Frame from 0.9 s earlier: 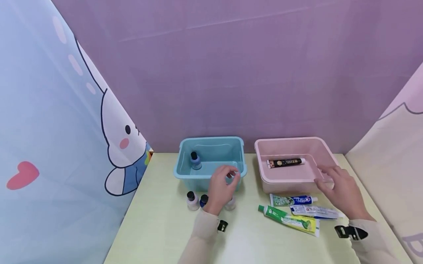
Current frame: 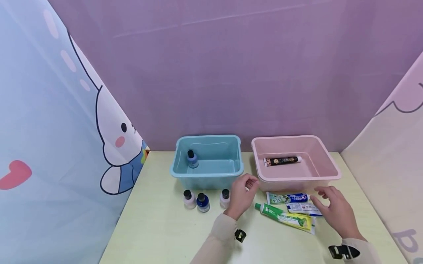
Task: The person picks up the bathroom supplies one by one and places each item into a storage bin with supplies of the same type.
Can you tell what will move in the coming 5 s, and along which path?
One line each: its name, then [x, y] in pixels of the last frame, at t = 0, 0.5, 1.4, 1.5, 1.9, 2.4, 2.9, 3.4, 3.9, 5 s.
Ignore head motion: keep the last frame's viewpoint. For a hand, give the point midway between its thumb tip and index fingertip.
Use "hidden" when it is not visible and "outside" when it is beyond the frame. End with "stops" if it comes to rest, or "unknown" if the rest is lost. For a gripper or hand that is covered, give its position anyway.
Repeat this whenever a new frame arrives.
white toothpaste tube with blue print: [311, 210] [311, 210] [311, 210] [311, 210] [311, 209] [311, 210] [311, 211] [312, 210] [313, 205] [310, 191]
left hand: [258, 182] [259, 176] [259, 171] stops
right hand: [312, 195] [312, 201] [315, 208] [315, 208] [314, 209] [313, 211] [313, 213] [313, 212] [314, 208] [313, 194]

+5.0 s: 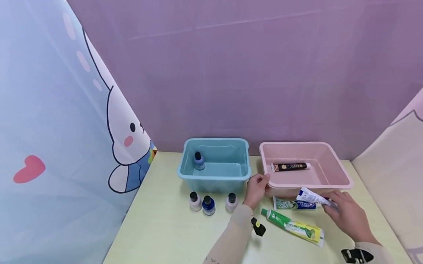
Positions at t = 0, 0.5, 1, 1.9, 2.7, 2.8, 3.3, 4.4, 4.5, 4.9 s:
white toothpaste tube with blue print: [320, 199] [320, 193] [321, 184] [314, 170] [306, 161] [306, 160] [302, 159] [294, 163] stops
right hand: [322, 202] [323, 196] [323, 187] [317, 173] [308, 163] [307, 162] [302, 161] [296, 163] stops

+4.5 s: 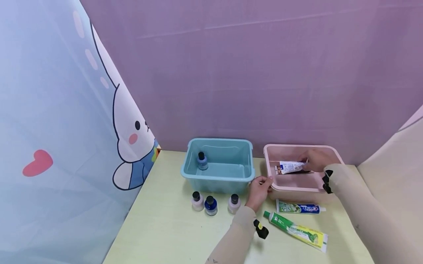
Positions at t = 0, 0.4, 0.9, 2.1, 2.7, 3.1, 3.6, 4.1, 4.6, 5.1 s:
white toothpaste tube with blue print: [297, 166] [297, 167] [296, 167] [297, 178] stops
right hand: [300, 167] [300, 168] [298, 167] [302, 162] [310, 179] [311, 196] [294, 216] [284, 223] [283, 227] [284, 228]

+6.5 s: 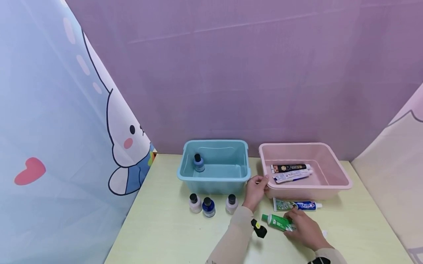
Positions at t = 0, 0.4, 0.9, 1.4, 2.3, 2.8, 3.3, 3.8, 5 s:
green and yellow toothpaste tube: [294, 227] [296, 226] [298, 223] [301, 219] [307, 213] [309, 211] [312, 206] [314, 203] [314, 190]
right hand: [283, 227] [285, 227] [287, 224] [291, 219] [296, 212] [297, 210] [301, 206] [305, 202] [303, 190]

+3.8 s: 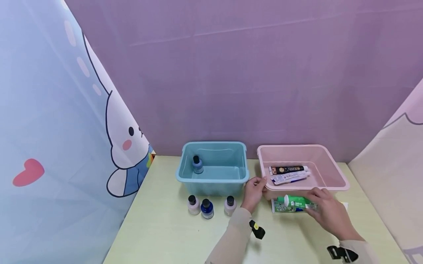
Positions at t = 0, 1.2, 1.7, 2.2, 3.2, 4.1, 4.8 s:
green and yellow toothpaste tube: [312, 204] [311, 191] [311, 186] [312, 182] [311, 174] [309, 169] [307, 164]
right hand: [302, 203] [301, 191] [300, 187] [302, 182] [302, 175] [300, 171] [298, 166]

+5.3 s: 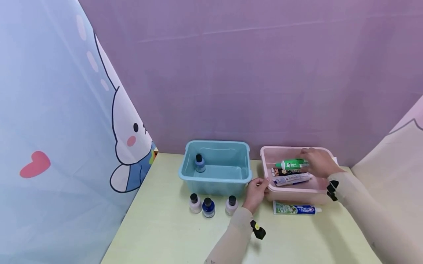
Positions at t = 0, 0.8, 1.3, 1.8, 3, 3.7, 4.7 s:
green and yellow toothpaste tube: [307, 163] [303, 162] [303, 163] [302, 162] [299, 169] [297, 181] [297, 181]
right hand: [298, 166] [295, 165] [294, 166] [295, 166] [295, 164] [296, 163] [304, 186]

